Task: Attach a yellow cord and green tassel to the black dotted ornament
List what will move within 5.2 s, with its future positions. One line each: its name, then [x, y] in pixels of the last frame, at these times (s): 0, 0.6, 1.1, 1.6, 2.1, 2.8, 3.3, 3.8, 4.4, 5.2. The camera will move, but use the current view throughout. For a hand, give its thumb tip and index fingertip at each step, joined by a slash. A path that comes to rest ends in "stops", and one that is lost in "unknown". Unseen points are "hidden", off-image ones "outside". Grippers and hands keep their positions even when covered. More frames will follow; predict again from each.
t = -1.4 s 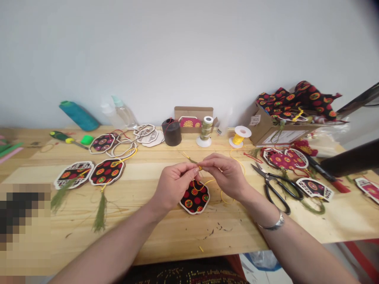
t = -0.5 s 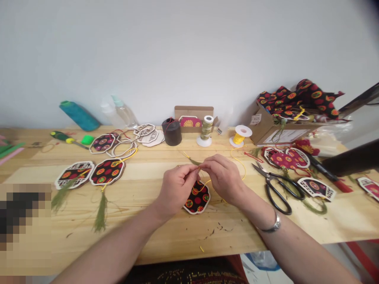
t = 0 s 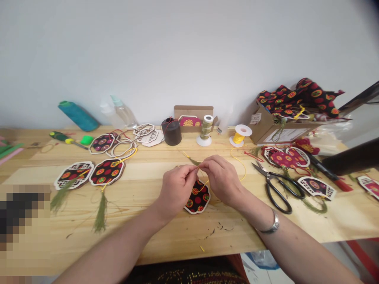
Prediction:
right hand: [205, 166]/[198, 169] [201, 168]/[200, 170] [202, 167]/[200, 170] [202, 167]/[200, 170] [200, 167]/[200, 171] [200, 167]/[198, 167] [200, 167]/[197, 167] [202, 167]/[199, 169] [203, 167]/[196, 158] [203, 166]/[195, 165]

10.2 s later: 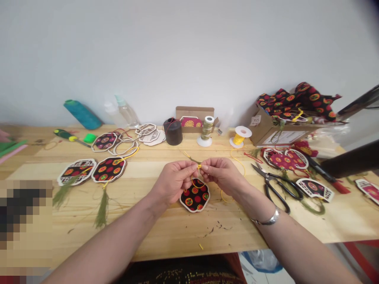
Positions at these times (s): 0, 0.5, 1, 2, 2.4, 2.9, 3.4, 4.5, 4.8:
left hand: [200, 167]/[199, 173] [199, 166]/[199, 172] [200, 166]/[198, 171] [200, 165]/[197, 172] [202, 165]/[199, 173] [203, 166]/[202, 170] [201, 165]/[201, 166] [201, 169]/[202, 177] [203, 171]/[205, 177]
right hand: [201, 168]/[201, 171] [201, 167]/[202, 170] [201, 167]/[201, 169] [201, 166]/[197, 167] [206, 161]/[205, 165] [208, 159]/[207, 163] [199, 175]/[191, 159] [201, 166]/[198, 172] [201, 165]/[203, 169]

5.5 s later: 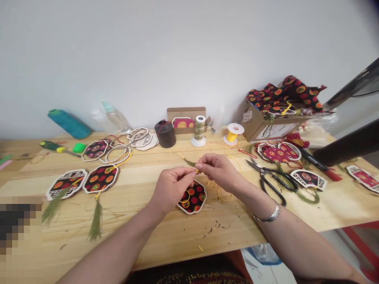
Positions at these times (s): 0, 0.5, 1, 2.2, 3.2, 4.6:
right hand: [196, 165]/[199, 169] [197, 165]/[200, 170] [196, 165]/[200, 170] [197, 164]/[201, 170] [197, 162]/[201, 167] [192, 171]/[185, 163]

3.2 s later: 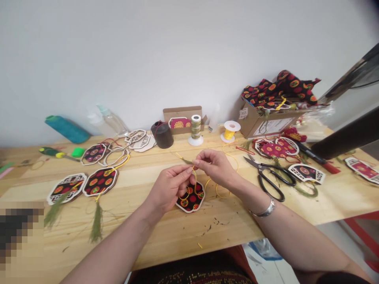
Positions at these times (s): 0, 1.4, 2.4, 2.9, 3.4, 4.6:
yellow cord: [194, 170] [190, 170] [198, 163] [199, 162] [201, 164] [192, 169]
left hand: [195, 168]/[198, 170] [192, 166]/[192, 174] [195, 171]/[197, 175] [196, 171]/[197, 176] [197, 175]/[200, 180] [193, 170]/[197, 170]
right hand: [193, 161]/[197, 166] [188, 170]/[181, 163] [201, 147]/[203, 155] [201, 147]/[207, 152] [202, 147]/[207, 152] [190, 166]/[193, 168]

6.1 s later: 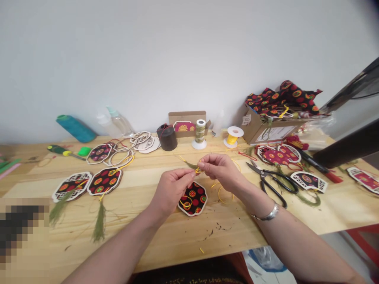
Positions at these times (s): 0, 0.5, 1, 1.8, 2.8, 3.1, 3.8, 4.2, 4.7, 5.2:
left hand: [197, 173]/[200, 174] [198, 172]/[200, 170] [197, 171]/[200, 171] [196, 172]/[199, 173] [197, 173]/[201, 173] [197, 174]/[200, 181] [190, 166]/[193, 168] [192, 166]/[194, 169] [191, 168]/[193, 171] [194, 170]/[196, 176]
right hand: [198, 164]/[200, 168] [197, 166]/[198, 169] [197, 168]/[198, 170] [199, 166]/[200, 170] [196, 167]/[199, 170] [195, 168]/[198, 171] [193, 173]/[197, 180] [192, 187]/[200, 196] [197, 169]/[197, 174] [196, 166]/[195, 170]

